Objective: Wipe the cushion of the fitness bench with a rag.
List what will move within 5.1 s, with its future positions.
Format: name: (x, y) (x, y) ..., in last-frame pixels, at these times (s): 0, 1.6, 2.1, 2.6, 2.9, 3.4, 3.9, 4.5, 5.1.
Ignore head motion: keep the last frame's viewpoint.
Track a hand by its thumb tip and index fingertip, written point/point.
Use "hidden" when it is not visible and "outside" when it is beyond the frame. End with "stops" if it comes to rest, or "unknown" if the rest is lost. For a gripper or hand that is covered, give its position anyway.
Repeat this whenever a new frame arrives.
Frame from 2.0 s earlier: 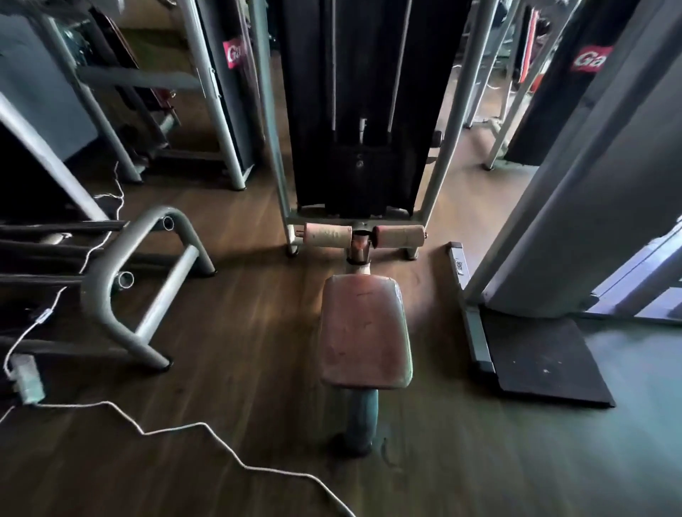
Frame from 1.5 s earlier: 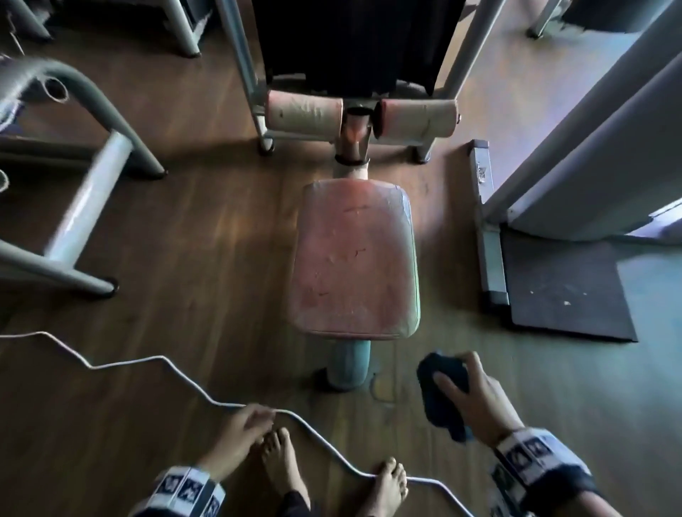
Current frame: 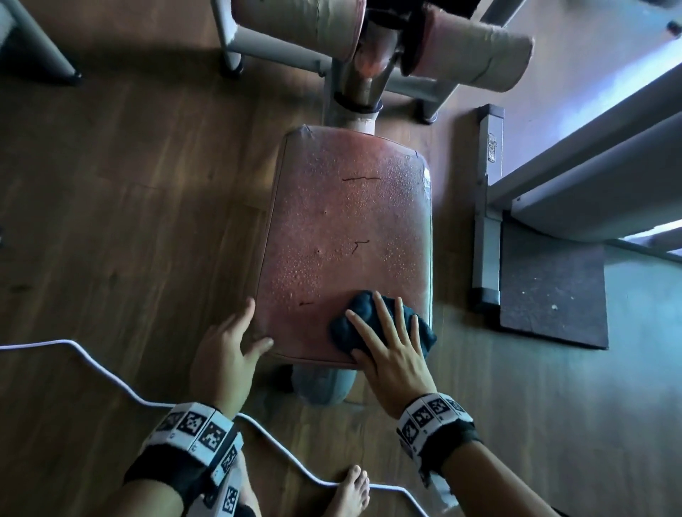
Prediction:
dark blue rag: (378, 325) (410, 155) (430, 209) (427, 198) (427, 242) (425, 237) (427, 265) (426, 314) (411, 362)
right hand: (358, 349)/(353, 310) (408, 144)/(405, 128) (423, 203)/(440, 180) (422, 192)/(438, 163) (420, 240)/(439, 208) (421, 243)/(441, 213) (421, 273)/(445, 246) (422, 316)/(447, 290) (419, 353)/(440, 354)

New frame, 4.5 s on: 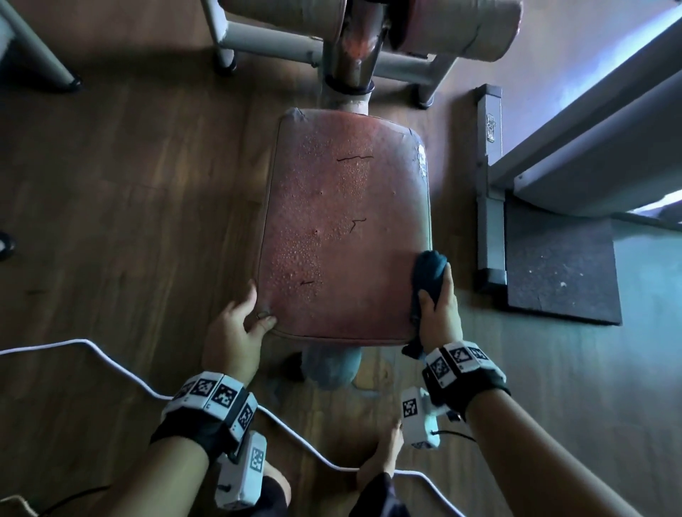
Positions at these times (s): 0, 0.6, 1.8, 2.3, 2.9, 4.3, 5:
dark blue rag: (427, 288) (416, 336) (417, 308) (372, 327) (355, 331) (319, 340) (257, 297)
left hand: (275, 323)/(255, 286) (272, 320)/(257, 285) (275, 319)/(252, 284) (332, 353)/(317, 310) (361, 353)/(357, 317) (330, 323)/(279, 358) (273, 303)/(228, 293)
right hand: (424, 291)/(448, 264) (423, 328)/(445, 329) (410, 323)/(433, 290) (413, 299)/(414, 273) (389, 266)/(412, 228) (383, 268)/(407, 226) (383, 267)/(407, 226)

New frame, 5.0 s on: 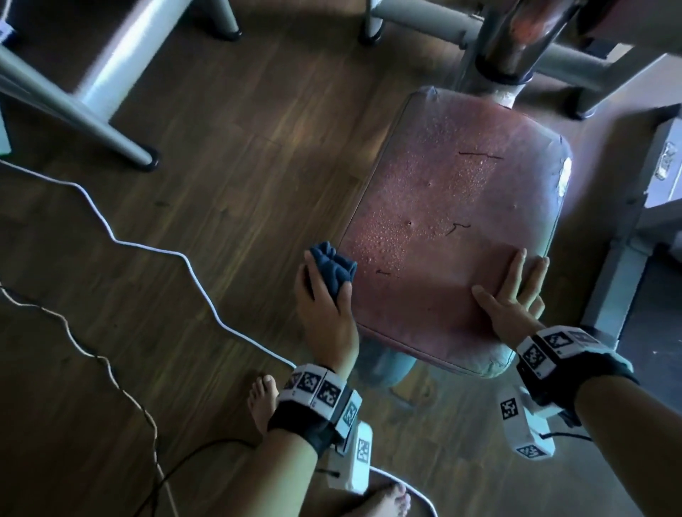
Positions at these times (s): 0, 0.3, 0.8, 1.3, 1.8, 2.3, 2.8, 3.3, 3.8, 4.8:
dark blue rag: (331, 270) (342, 277) (375, 214) (376, 201) (337, 269) (350, 230) (383, 163) (388, 153) (424, 96) (366, 236)
left hand: (344, 280)/(306, 256) (355, 306)/(340, 261) (376, 243)/(382, 200) (376, 228)/(372, 182) (341, 259)/(325, 231) (352, 232)/(336, 204) (388, 163)/(365, 141) (393, 159)/(368, 130) (437, 113)/(423, 72) (378, 279)/(388, 231)
right hand: (472, 284)/(517, 247) (472, 283)/(517, 247) (470, 286)/(517, 248) (471, 285)/(521, 246) (474, 283)/(521, 248) (477, 285)/(546, 274) (473, 281)/(546, 273) (471, 278)/(547, 269) (470, 276)/(552, 267) (473, 277)/(545, 271)

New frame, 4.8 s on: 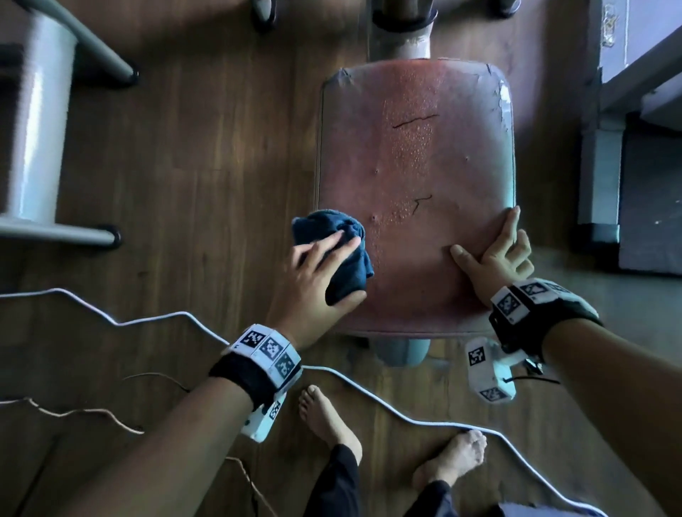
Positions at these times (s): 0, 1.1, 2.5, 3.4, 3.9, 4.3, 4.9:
dark blue rag: (335, 252) (340, 301) (345, 297) (358, 238) (367, 265) (405, 303) (416, 288)
left hand: (363, 288)/(353, 238) (371, 319)/(360, 277) (390, 329)/(382, 281) (409, 255)/(396, 208) (424, 277)/(403, 235) (376, 264)/(384, 251) (336, 243)/(315, 225)
right hand: (452, 244)/(518, 210) (453, 244)/(518, 210) (453, 244)/(517, 211) (451, 245)/(518, 210) (453, 243)/(516, 208) (473, 262)/(507, 219) (406, 291)/(411, 243)

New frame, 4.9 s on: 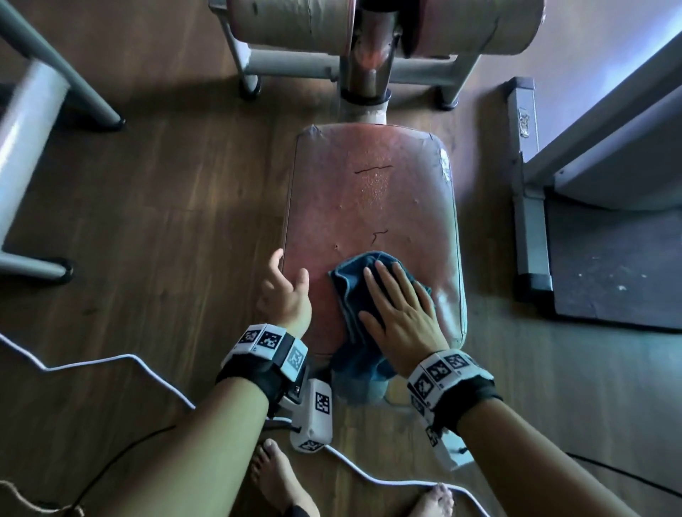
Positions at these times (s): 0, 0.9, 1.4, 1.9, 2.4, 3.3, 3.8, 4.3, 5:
dark blue rag: (373, 309) (384, 287) (386, 280) (395, 281) (385, 248) (365, 216) (367, 216) (376, 220) (393, 209)
right hand: (364, 311)/(369, 268) (372, 292)/(367, 237) (358, 282)/(369, 234) (369, 282)/(380, 232) (358, 252)/(366, 204) (341, 221)/(353, 173) (346, 217)/(359, 170) (359, 215)/(373, 172) (373, 202)/(391, 164)

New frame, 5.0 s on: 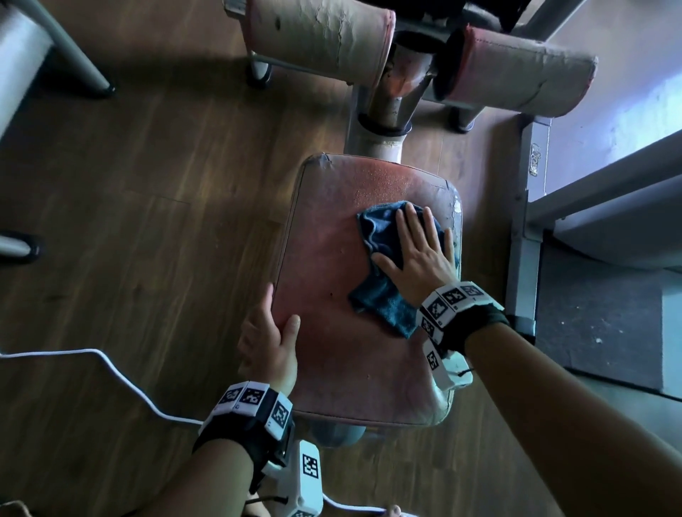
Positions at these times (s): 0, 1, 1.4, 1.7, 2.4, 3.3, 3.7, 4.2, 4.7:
dark blue rag: (396, 261) (353, 208) (415, 211) (405, 208) (394, 209) (354, 195) (373, 193) (336, 209) (421, 294)
right hand: (377, 252)/(402, 211) (331, 212)/(339, 164) (405, 193)/(419, 163) (383, 173)/(396, 164) (380, 159)/(370, 157) (329, 172)/(323, 149) (348, 160)/(359, 158) (332, 225)/(320, 192) (411, 287)/(444, 256)

